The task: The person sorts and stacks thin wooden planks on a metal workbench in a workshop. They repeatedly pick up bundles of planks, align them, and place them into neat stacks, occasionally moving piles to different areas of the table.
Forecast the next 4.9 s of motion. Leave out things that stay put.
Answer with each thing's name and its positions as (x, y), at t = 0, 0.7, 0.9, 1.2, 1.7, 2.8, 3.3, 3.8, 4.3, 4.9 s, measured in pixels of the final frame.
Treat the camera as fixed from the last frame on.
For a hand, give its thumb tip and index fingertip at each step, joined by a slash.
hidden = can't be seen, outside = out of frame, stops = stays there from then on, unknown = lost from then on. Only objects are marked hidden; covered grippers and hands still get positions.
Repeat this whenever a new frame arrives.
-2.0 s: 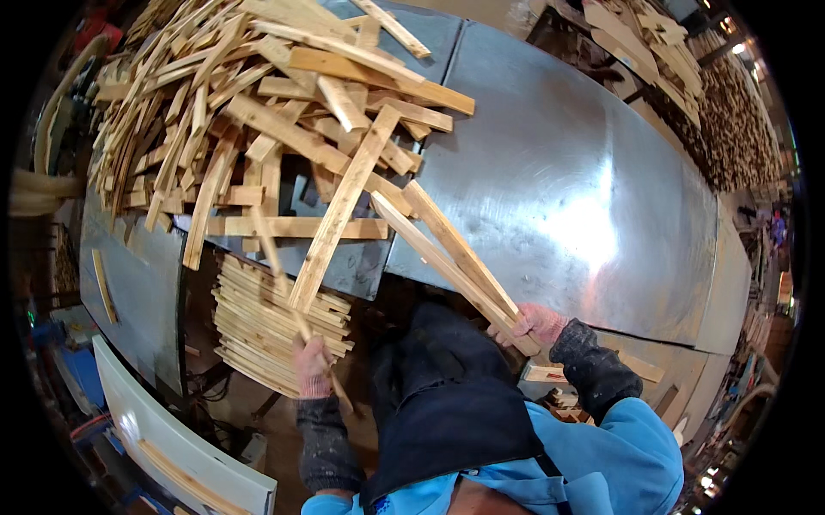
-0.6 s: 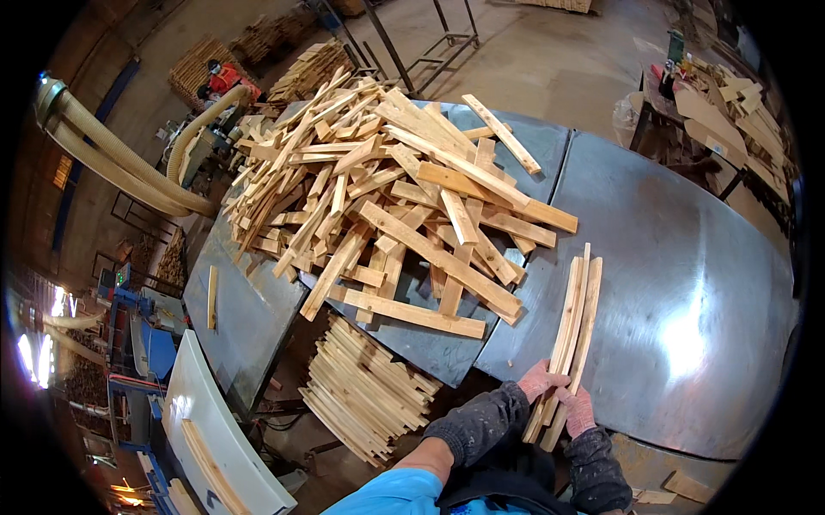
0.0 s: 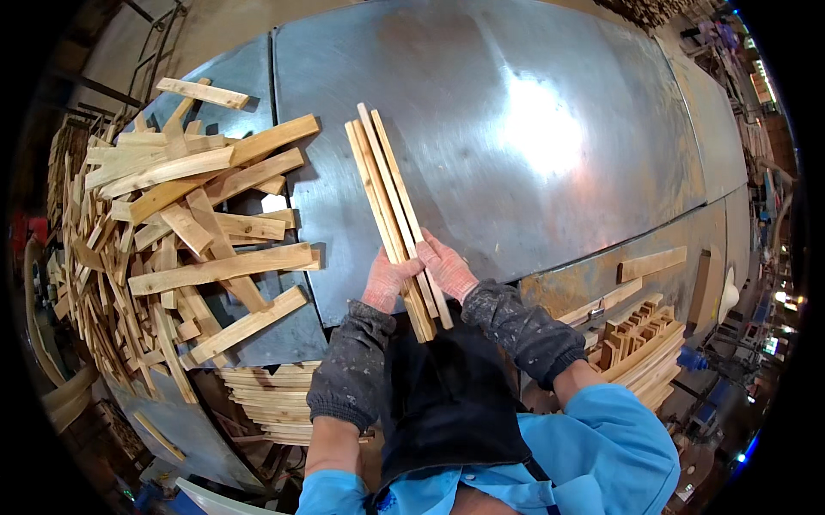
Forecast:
bundle of thin wooden planks: (400, 221) (394, 208) (394, 208) (394, 208) (394, 208) (394, 208) (403, 199) stops
pair of tan and pale planks: (206, 167) (206, 167) (206, 167) (206, 167) (181, 178) (403, 169) (425, 193) (435, 211) (437, 209) hidden
pale wooden plank: (187, 228) (187, 228) (187, 228) (187, 228) (175, 219) (393, 163) hidden hidden hidden hidden
long wooden plank: (222, 268) (222, 268) (222, 268) (222, 268) (222, 268) (246, 273) (374, 203) (386, 209) (386, 209) hidden
curved wooden plank: hidden hidden hidden hidden hidden (219, 215) (219, 215) (219, 215) (212, 201) (225, 324)
left hand: (419, 261)/(408, 240) (368, 277)/(363, 267) (299, 296)/(289, 289) (241, 293)/(239, 284) (206, 221)/(215, 217) (283, 270)/(268, 264) (400, 241)/(386, 230) (387, 276)/(377, 264) (253, 269)/(219, 258) (294, 357)/(278, 339)
right hand: (420, 243)/(420, 231) (437, 223)/(441, 208) (375, 216)/(378, 191) (217, 185)/(202, 148) (221, 191)/(216, 166) (403, 241)/(419, 198) (426, 218)/(434, 203) (448, 264)/(463, 246) (462, 266)/(468, 244) (271, 235)/(259, 200)

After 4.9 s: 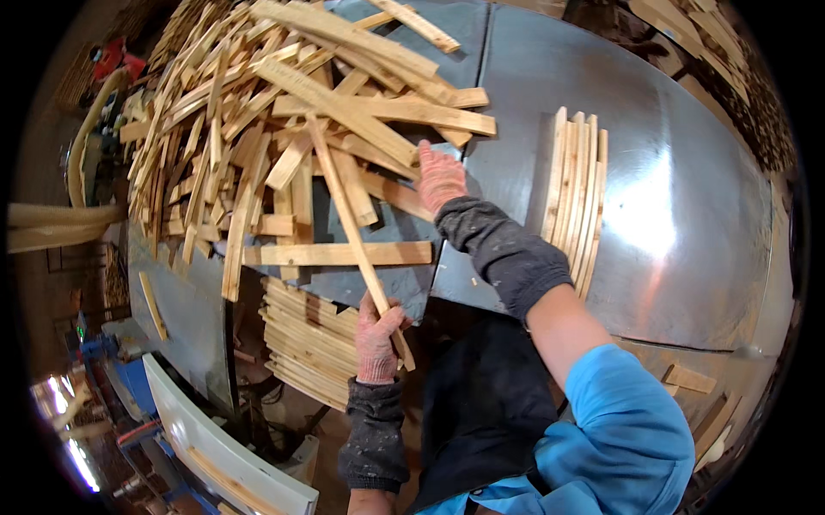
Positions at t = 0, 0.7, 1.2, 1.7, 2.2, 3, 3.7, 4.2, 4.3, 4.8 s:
bundle of thin wooden planks: (575, 206) (575, 206) (575, 206) (567, 220) (564, 221) (566, 225) (574, 224) stops
curved wooden plank: (355, 238) (482, 248) (534, 215) (534, 209) hidden hidden hidden hidden hidden hidden
flat wooden plank: (346, 113) (487, 246) (537, 217) (536, 213) hidden hidden hidden hidden hidden hidden
small bundle of wooden planks: hidden hidden hidden hidden hidden hidden (510, 212) (494, 208) (493, 208) (505, 203)
left hand: (398, 309)/(384, 283) (486, 316)/(472, 287) (524, 264)/(517, 229) (512, 288)/(512, 271) (503, 315)/(499, 292) (502, 309)/(497, 305) (511, 280)/(497, 244) (494, 269)/(480, 235) (492, 269)/(478, 236) (510, 267)/(494, 246)
right hand: (418, 181)/(425, 143) (471, 352)/(479, 313) (559, 338)/(578, 327) (540, 332)/(544, 324) (510, 335)/(529, 324) (516, 325)/(527, 322) (499, 345)/(518, 324) (506, 310)/(524, 297) (508, 312)/(527, 297) (506, 296)/(524, 276)

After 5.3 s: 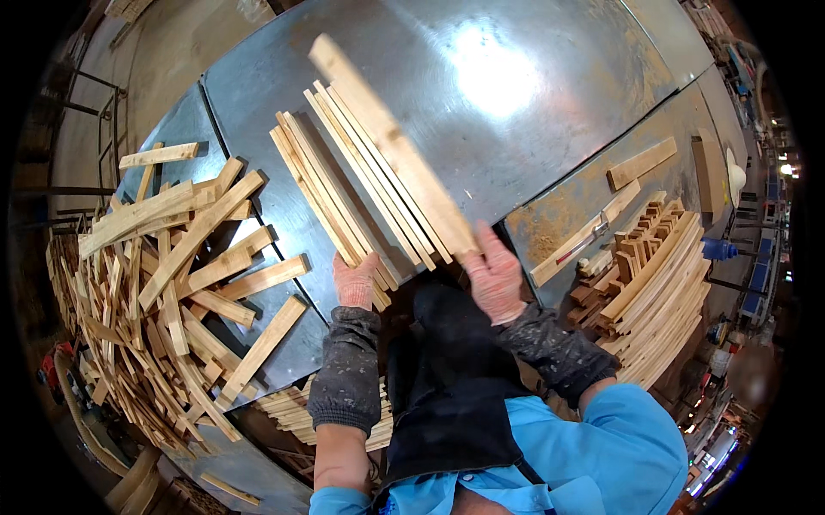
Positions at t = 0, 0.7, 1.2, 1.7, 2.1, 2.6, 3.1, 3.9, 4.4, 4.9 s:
bowed knotty plank: (393, 148) (482, 146) stops
small bundle of wooden planks: (329, 209) (328, 210) (329, 209) (329, 207) (329, 210) (330, 210) (308, 223) (318, 198) (324, 196) (329, 204)
left hand: (376, 253)/(345, 248) (373, 257)/(346, 251) (375, 258)/(348, 250) (385, 285)/(354, 275) (396, 290)/(358, 280) (398, 291)/(357, 273) (358, 303)/(342, 290) (374, 272)/(342, 265) (382, 270)/(355, 261) (383, 270)/(352, 256)
right hand: (470, 251)/(478, 224) (504, 251)/(518, 220) (439, 287)/(442, 248) (424, 275)/(431, 239) (422, 275)/(421, 243) (421, 267)/(423, 234) (401, 299)/(395, 270) (390, 268)/(402, 235) (390, 254)/(394, 228) (400, 245)/(407, 204)

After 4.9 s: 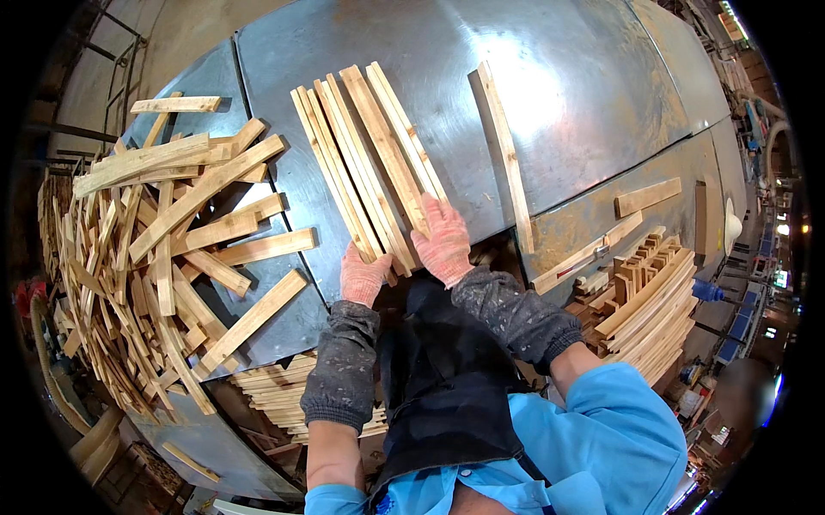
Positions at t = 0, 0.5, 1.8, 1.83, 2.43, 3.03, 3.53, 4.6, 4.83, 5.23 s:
bundle of thin wooden planks: (404, 154) (397, 154) (411, 140) (415, 140) (418, 116) (427, 143) (418, 135) stops
small bundle of wooden planks: (351, 180) (351, 178) (368, 152) (361, 149) (353, 130) (372, 147) stops
straight wooden plank: (251, 323) (251, 323) (251, 323) (251, 323) (251, 323) (251, 323) (249, 327) (264, 378) (265, 385) (231, 400)
handful of long planks: (205, 193) (205, 193) (205, 193) (205, 193) (205, 193) (205, 193) (205, 193) (181, 256) (183, 253) (137, 397)
left hand: (391, 257)/(359, 238) (398, 244)/(342, 226) (405, 221)/(372, 208) (397, 219)/(368, 207) (385, 212)/(344, 195) (426, 227)/(381, 215) (269, 305)/(276, 300) (320, 390)/(308, 375) (317, 397)/(304, 382) (269, 395)/(257, 387)
right hand: (414, 234)/(429, 194) (415, 234)/(429, 187) (426, 199)/(445, 150) (430, 196)/(449, 146) (441, 163)/(456, 117) (446, 204)/(464, 157) (365, 235)/(360, 198) (184, 254)/(162, 246) (178, 260)/(162, 259) (164, 401)/(124, 380)

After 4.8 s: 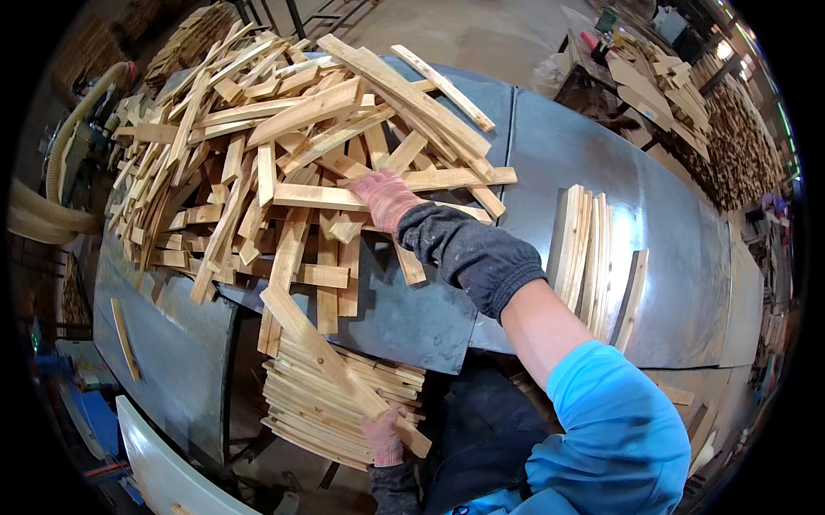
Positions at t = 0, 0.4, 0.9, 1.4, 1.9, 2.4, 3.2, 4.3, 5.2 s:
bundle of thin wooden planks: (594, 268) (594, 268) (594, 268) (594, 268) (594, 268) (594, 268) (594, 268) (586, 278) (577, 297)
small bundle of wooden planks: (569, 257) (569, 257) (569, 257) (569, 257) (569, 257) (569, 257) (569, 257) (567, 271) (573, 290)
straight wooden plank: (343, 371) (322, 362) (469, 295) (508, 303) (531, 285) (531, 286) (518, 284) (548, 271) hidden
handful of long planks: (376, 202) (309, 290) (511, 273) (527, 323) (540, 309) (528, 301) (527, 295) (550, 272) (555, 294)
left hand: (394, 412)/(380, 391) (377, 386)/(358, 370) (502, 351)/(489, 323) (524, 338)/(520, 328) (543, 321)/(533, 299) (543, 319)/(530, 282) (530, 315)/(517, 283) (549, 306)/(533, 273) (498, 300)/(482, 272)
right hand: (367, 203)/(351, 186) (359, 328)/(344, 263) (519, 214)/(514, 211) (535, 280)/(525, 289) (547, 291)/(540, 285) (540, 271)/(533, 273) (543, 259)/(534, 263) (593, 268)/(593, 268) (591, 297)/(594, 292)

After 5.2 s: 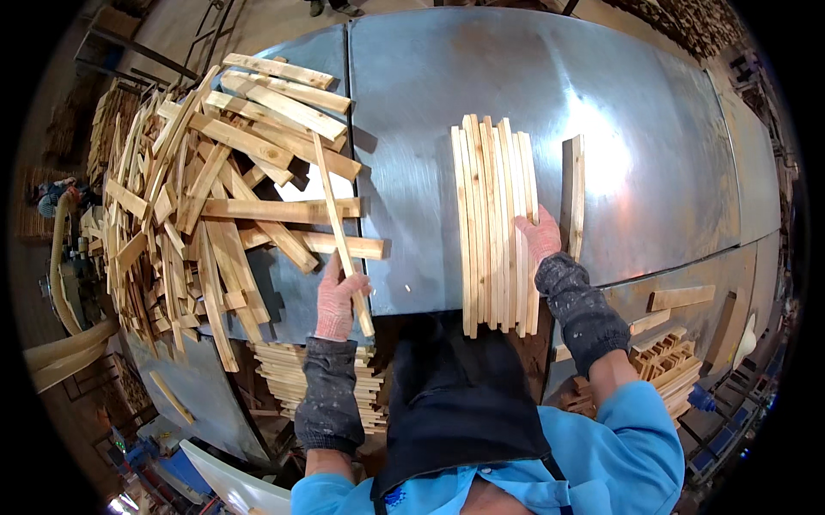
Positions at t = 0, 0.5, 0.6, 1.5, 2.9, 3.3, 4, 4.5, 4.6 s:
slim pale plank: (340, 234) (367, 263) (361, 269) (356, 273) (382, 267) (332, 288) (295, 469) (315, 496) (315, 493)
pale wooden plank: (284, 106) (284, 106) (284, 106) (264, 130) (303, 396) (292, 453) outside outside outside
left hand: (360, 277)/(348, 247) (395, 312)/(376, 283) (393, 317)/(373, 290) (390, 330)/(372, 303) (428, 303)/(406, 274) (409, 335)/(372, 304) (329, 470)/(323, 462) (339, 489)/(334, 480) (340, 487)/(335, 477)
right hand: (519, 218)/(526, 207) (500, 206)/(525, 177) (455, 203)/(474, 171) (368, 173)/(368, 154) (436, 332)/(425, 308) (435, 344)/(406, 309) (376, 465)/(341, 449) (378, 489)/(344, 479) (378, 485)/(345, 476)

